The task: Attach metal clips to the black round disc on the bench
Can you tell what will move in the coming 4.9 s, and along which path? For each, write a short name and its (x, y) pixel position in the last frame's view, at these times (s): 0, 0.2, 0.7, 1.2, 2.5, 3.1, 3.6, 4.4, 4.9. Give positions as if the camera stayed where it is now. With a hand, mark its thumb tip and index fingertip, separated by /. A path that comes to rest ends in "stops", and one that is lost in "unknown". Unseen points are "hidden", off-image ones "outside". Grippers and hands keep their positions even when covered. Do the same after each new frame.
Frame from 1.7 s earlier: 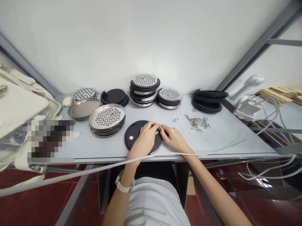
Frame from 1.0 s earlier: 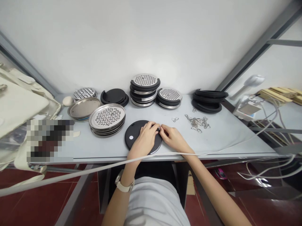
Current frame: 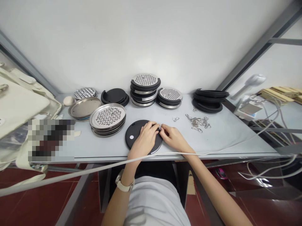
right hand: (161, 130)/(162, 135) (161, 129)/(161, 134) (161, 128)/(161, 133) (161, 128)/(161, 134) (161, 129)/(164, 134) (164, 126)/(167, 132) (162, 126)/(166, 132) (162, 129)/(164, 134) (162, 129)/(163, 134)

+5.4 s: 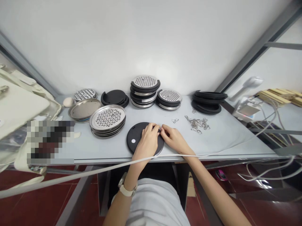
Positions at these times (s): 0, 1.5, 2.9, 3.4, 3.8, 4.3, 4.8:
right hand: (161, 130)/(163, 135) (162, 127)/(165, 133) (161, 127)/(160, 132) (160, 126)/(158, 130) (160, 128)/(159, 132) stops

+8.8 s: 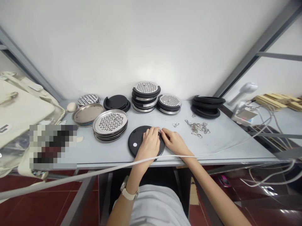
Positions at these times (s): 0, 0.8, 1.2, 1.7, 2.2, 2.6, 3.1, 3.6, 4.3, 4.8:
left hand: (158, 136)/(162, 131) (158, 137)/(163, 132) (158, 136)/(163, 132) (158, 136)/(163, 133) (158, 136)/(163, 134) (158, 136)/(163, 135) (157, 136)/(163, 134) (157, 136)/(163, 135) stops

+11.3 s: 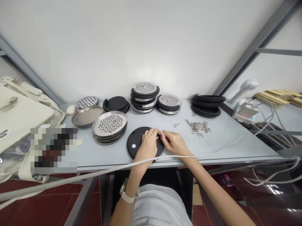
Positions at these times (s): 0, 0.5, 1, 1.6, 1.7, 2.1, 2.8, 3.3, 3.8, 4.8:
left hand: (156, 138)/(162, 136) (156, 137)/(162, 136) (156, 137)/(162, 136) (156, 137)/(163, 134) (156, 137)/(162, 134) (156, 138)/(163, 132) (157, 137)/(165, 132) (157, 137)/(164, 133) (156, 138)/(164, 134) (157, 137)/(161, 129)

